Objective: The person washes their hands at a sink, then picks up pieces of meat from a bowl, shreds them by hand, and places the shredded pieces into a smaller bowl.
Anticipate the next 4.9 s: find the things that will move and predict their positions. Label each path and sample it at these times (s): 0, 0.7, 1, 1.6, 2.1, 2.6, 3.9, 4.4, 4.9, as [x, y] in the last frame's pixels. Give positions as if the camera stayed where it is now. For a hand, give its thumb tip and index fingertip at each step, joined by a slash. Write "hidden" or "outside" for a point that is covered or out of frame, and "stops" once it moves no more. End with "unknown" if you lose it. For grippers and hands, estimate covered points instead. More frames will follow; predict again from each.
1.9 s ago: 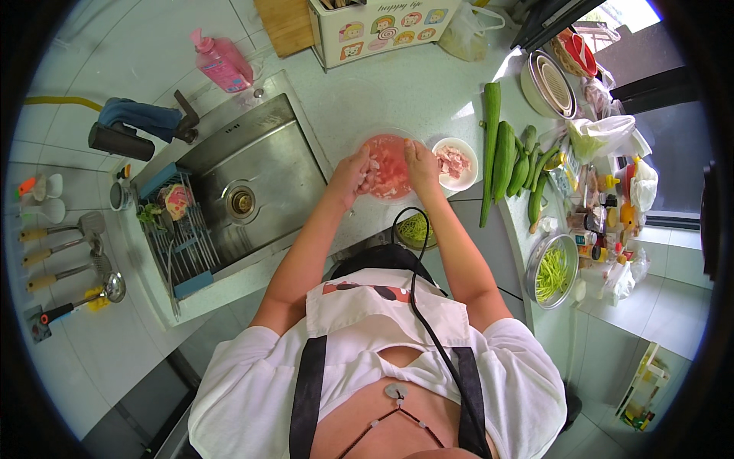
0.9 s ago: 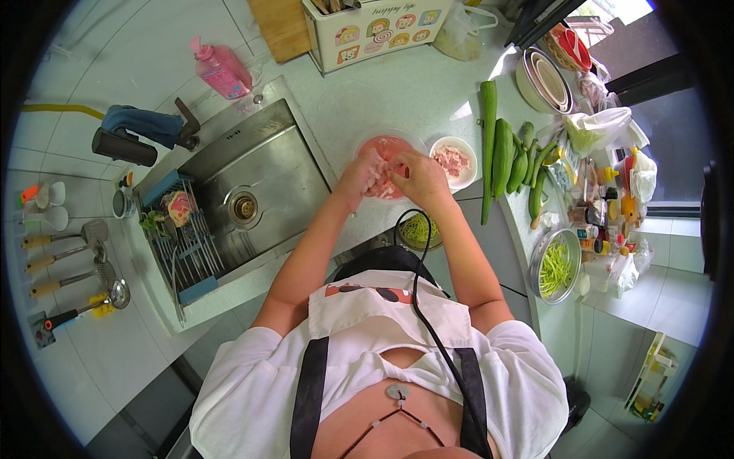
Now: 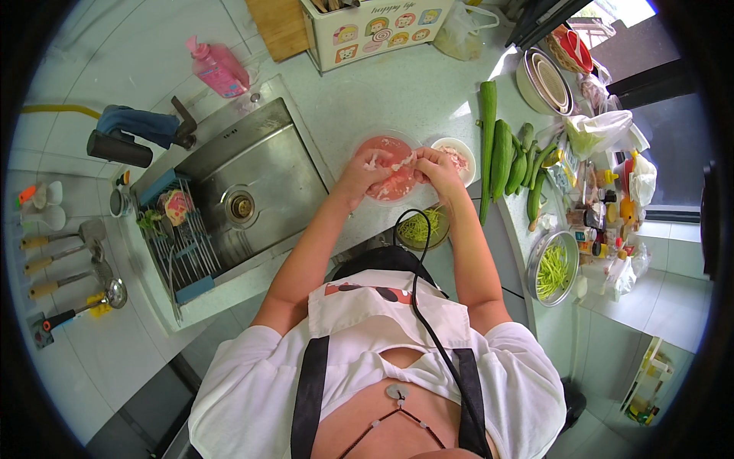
handful of raw meat pieces: [377, 164] [388, 171] [389, 175] [392, 184] [392, 184] [394, 180] [387, 181] [365, 180] [374, 177]
left hand: [390, 167]/[388, 163] [395, 168]/[394, 176] [395, 170]/[394, 179] [395, 173]/[394, 182] [395, 172]/[395, 184] [394, 167]/[396, 176] [389, 179]/[382, 183] [368, 167]/[368, 171] [376, 162]/[379, 165]
right hand: [414, 165]/[407, 162] [407, 170]/[404, 169] [408, 174]/[405, 172] [406, 179]/[410, 175] [407, 181]/[414, 178] [408, 179]/[415, 175] [398, 182]/[400, 181] [419, 176]/[423, 174] [454, 174]/[456, 172]

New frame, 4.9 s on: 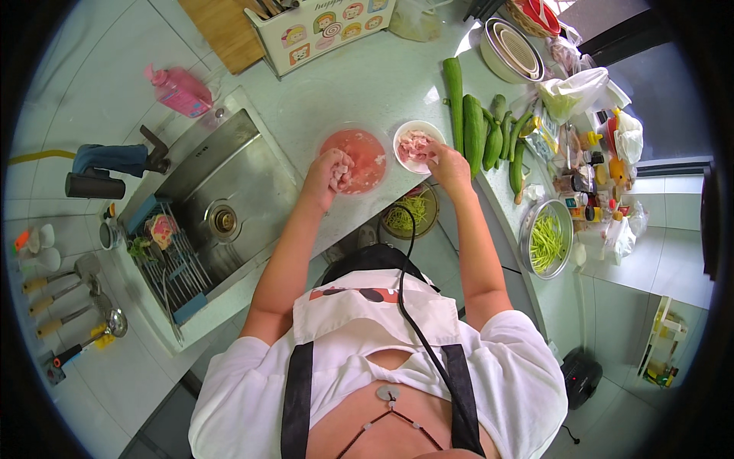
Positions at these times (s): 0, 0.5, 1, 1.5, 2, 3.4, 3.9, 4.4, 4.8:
handful of raw meat pieces: [341, 172] [341, 173] [351, 172] [349, 174] [354, 172] [422, 145] [410, 149] stops
left hand: [341, 157]/[344, 160] [343, 164]/[346, 160] [352, 162]/[356, 160] [352, 164]/[355, 162] [357, 159]/[360, 160] [424, 146]/[419, 139] [409, 140]/[407, 139] stops
right hand: [426, 157]/[428, 155] [406, 143]/[410, 137] [442, 132]/[438, 132] [436, 139]/[434, 139] [433, 143]/[430, 141] [432, 139]/[431, 127] [426, 147]/[425, 138] [421, 151]/[423, 143] [424, 150]/[424, 145]

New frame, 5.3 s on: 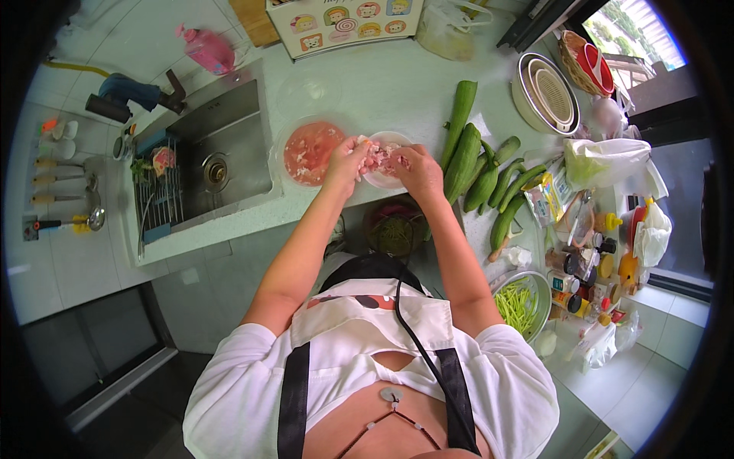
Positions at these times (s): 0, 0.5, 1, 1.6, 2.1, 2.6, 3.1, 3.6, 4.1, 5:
handful of raw meat pieces: [368, 155] [373, 150] [360, 144] [347, 157] [377, 147] [389, 141] [364, 142] [356, 140] [378, 141] [372, 146]
left hand: [369, 142]/[372, 145] [373, 135]/[377, 137] [360, 122]/[363, 130] [355, 138]/[342, 142] [384, 148]/[390, 140] [390, 134]/[396, 132] [362, 121]/[368, 119] [354, 123]/[364, 122] [391, 140]/[395, 135] [382, 140]/[385, 139]
right hand: [395, 162]/[396, 151] [388, 161]/[390, 154] [403, 160]/[404, 153] [394, 149]/[402, 150] [403, 149]/[403, 155] [412, 146]/[408, 148] [392, 150]/[395, 152] [404, 152]/[405, 150] [406, 140]/[407, 138] [403, 161]/[404, 154]

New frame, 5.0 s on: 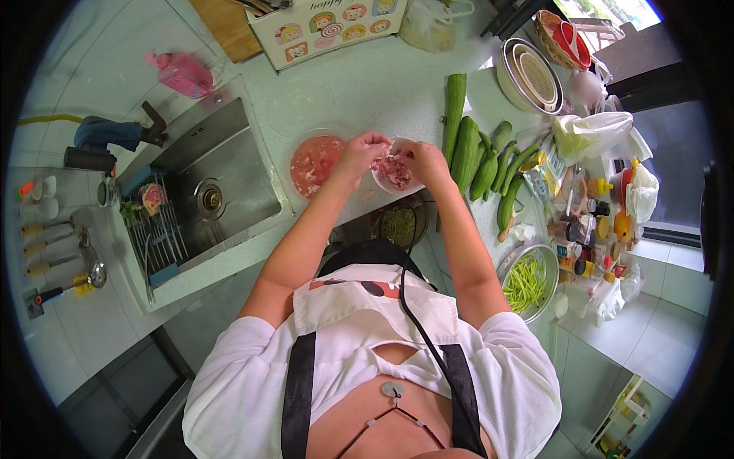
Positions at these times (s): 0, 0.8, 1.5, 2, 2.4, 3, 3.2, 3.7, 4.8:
handful of raw meat pieces: [377, 153] [383, 149] [379, 152] [356, 160] [354, 162] [358, 160] [356, 158] [357, 157] [373, 155]
left hand: [387, 145]/[389, 144] [393, 148]/[393, 141] [384, 150]/[384, 148] [360, 158]/[360, 155] [355, 160]/[355, 158] [361, 152]/[360, 152] [361, 152]/[358, 151] [362, 153]/[359, 148] [377, 145]/[375, 141]
right hand: [405, 160]/[404, 153] [423, 149]/[423, 147] [412, 160]/[411, 154] [380, 193]/[380, 189] [374, 199]/[375, 198] [372, 158]/[374, 154] [370, 158]/[371, 154] [369, 158]/[372, 154] [393, 151]/[394, 151]

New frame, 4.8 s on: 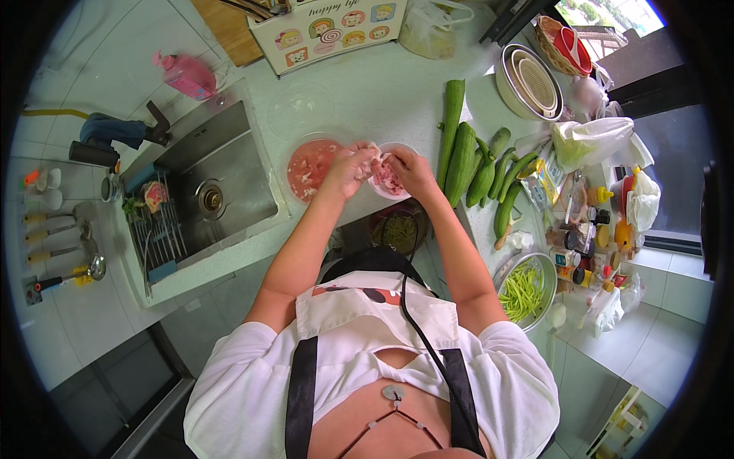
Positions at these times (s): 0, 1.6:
right hand: [390, 157]/[391, 156] [437, 137]/[428, 143]

